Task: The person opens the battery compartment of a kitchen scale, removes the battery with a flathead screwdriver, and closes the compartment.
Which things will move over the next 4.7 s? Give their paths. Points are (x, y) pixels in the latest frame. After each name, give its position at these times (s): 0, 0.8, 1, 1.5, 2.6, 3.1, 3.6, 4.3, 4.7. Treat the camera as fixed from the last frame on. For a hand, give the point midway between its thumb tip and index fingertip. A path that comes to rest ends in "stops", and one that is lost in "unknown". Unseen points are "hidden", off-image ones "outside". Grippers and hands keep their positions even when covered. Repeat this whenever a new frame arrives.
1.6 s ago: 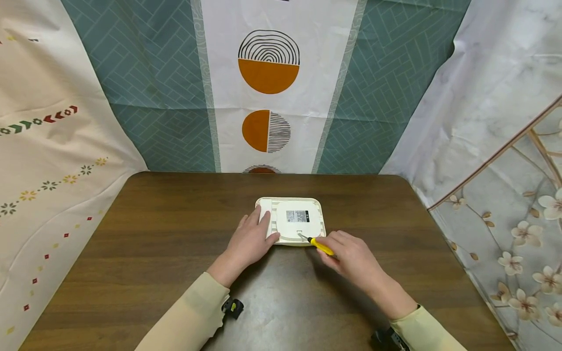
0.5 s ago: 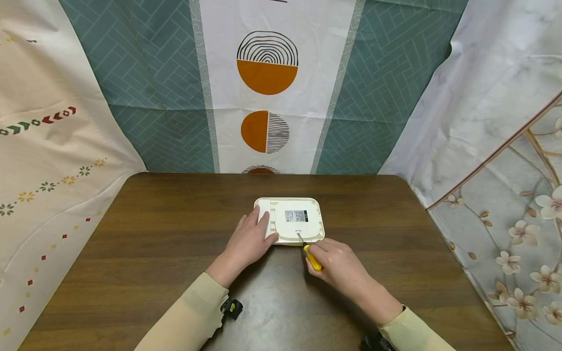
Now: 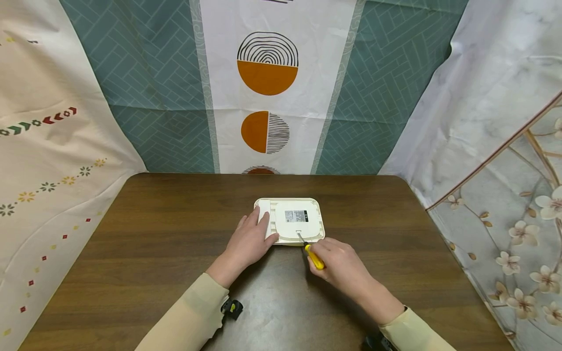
yellow-handled flathead screwdriver: (311, 253) (346, 229) (345, 231) (342, 231) hidden hidden hidden hidden hidden
right hand: (309, 258) (347, 232) (348, 235) (341, 233) (301, 230) (298, 232) (298, 231) (302, 231) (304, 230)

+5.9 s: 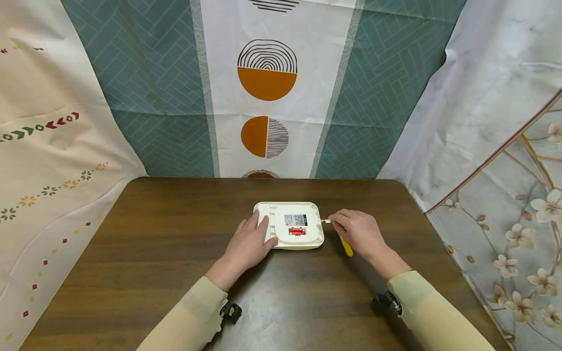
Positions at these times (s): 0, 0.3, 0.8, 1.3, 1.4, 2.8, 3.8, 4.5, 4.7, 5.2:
small white battery cover: (325, 221) (341, 220) (361, 221) (374, 221) (375, 220) (372, 219) hidden (376, 218) stops
right hand: (330, 223) (347, 222) (368, 223) (382, 221) (383, 221) (380, 220) (351, 224) (341, 234) (341, 237) (345, 243)

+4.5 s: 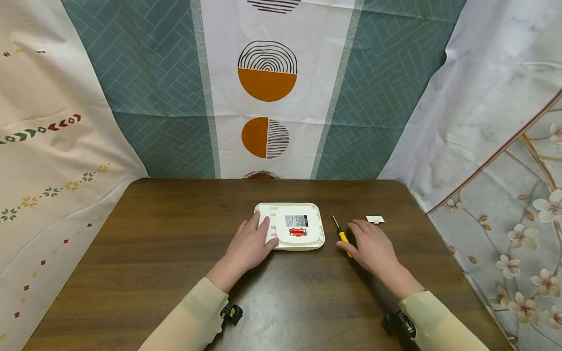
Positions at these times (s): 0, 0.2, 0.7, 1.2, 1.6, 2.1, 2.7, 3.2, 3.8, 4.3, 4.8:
yellow-handled flathead screwdriver: (343, 237) (343, 237) (343, 236) (348, 231) (352, 223) (346, 219) (333, 222) (330, 222) (328, 221) (328, 217) (331, 222)
right hand: (342, 235) (342, 238) (346, 243) (353, 238) (356, 227) (348, 222) (337, 223) (330, 223) (328, 221) (329, 218) (332, 223)

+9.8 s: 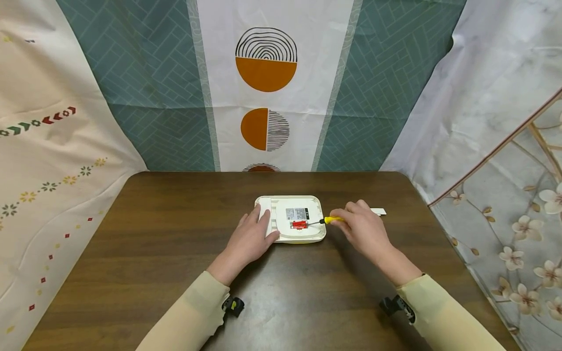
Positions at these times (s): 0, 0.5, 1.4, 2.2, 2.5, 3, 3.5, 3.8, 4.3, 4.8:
yellow-handled flathead screwdriver: (329, 219) (325, 223) (326, 220) (333, 221) (334, 222) (344, 221) (363, 218) (366, 218) (365, 220) (363, 224)
right hand: (330, 222) (327, 223) (328, 222) (333, 221) (334, 222) (345, 221) (365, 219) (368, 219) (365, 222) (362, 228)

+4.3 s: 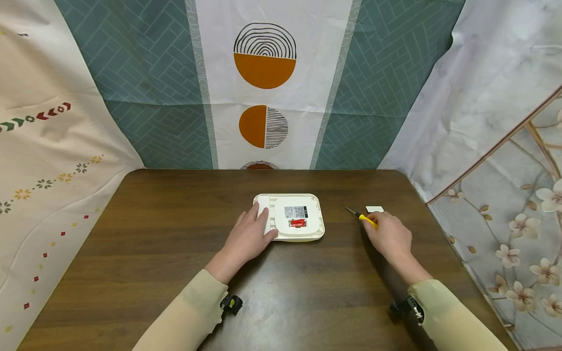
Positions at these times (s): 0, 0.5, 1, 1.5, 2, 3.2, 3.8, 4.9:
red battery: (299, 221) (299, 221) (299, 221) (299, 221) (299, 221) (298, 222) (317, 212) (348, 217)
right hand: (364, 221) (361, 226) (359, 223) (338, 212) (314, 218) (303, 222) (322, 216) (353, 224)

